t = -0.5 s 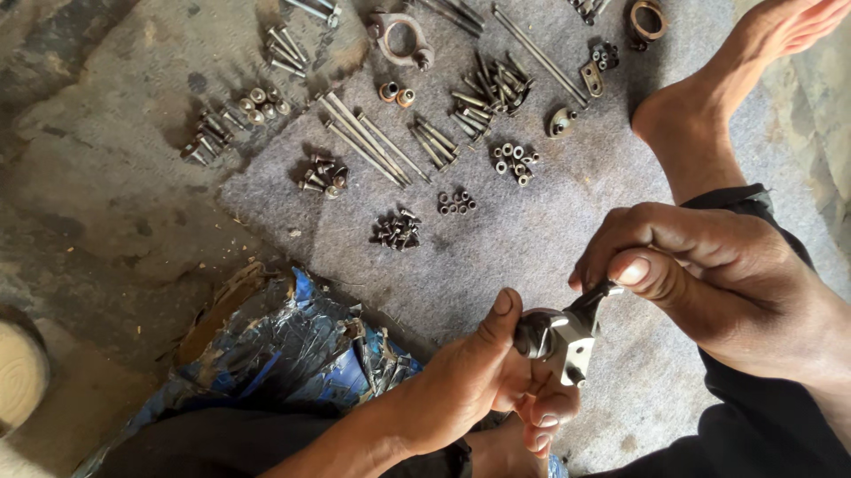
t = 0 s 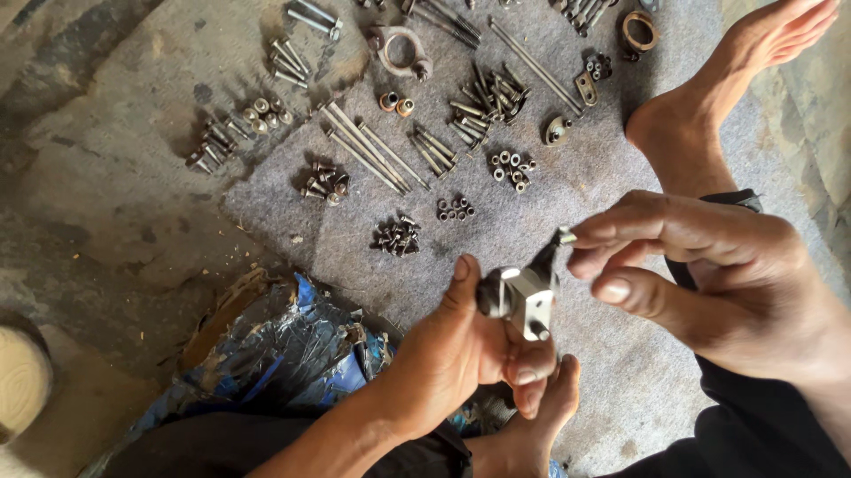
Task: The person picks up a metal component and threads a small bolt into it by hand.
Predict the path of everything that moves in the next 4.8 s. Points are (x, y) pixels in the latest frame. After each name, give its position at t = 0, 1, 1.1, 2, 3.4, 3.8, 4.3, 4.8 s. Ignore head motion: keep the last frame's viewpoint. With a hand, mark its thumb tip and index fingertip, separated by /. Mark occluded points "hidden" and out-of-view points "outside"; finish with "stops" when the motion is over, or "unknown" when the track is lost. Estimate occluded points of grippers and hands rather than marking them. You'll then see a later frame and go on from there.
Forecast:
metal component with lever and bracket: (524, 292) (533, 311) (533, 310) (539, 321) (522, 303) (527, 298) (533, 304) (498, 255)
left hand: (454, 263)/(556, 322) (461, 273)/(544, 351) (463, 273)/(547, 349) (473, 289)/(555, 338) (470, 252)/(536, 319) (472, 248)/(540, 323) (472, 261)/(540, 330) (445, 241)/(499, 281)
right hand: (616, 290)/(589, 241) (585, 279)/(579, 253) (585, 286)/(579, 254) (593, 299)/(589, 273) (538, 283)/(595, 278) (539, 274)/(581, 272) (546, 289)/(564, 274) (585, 268)/(608, 201)

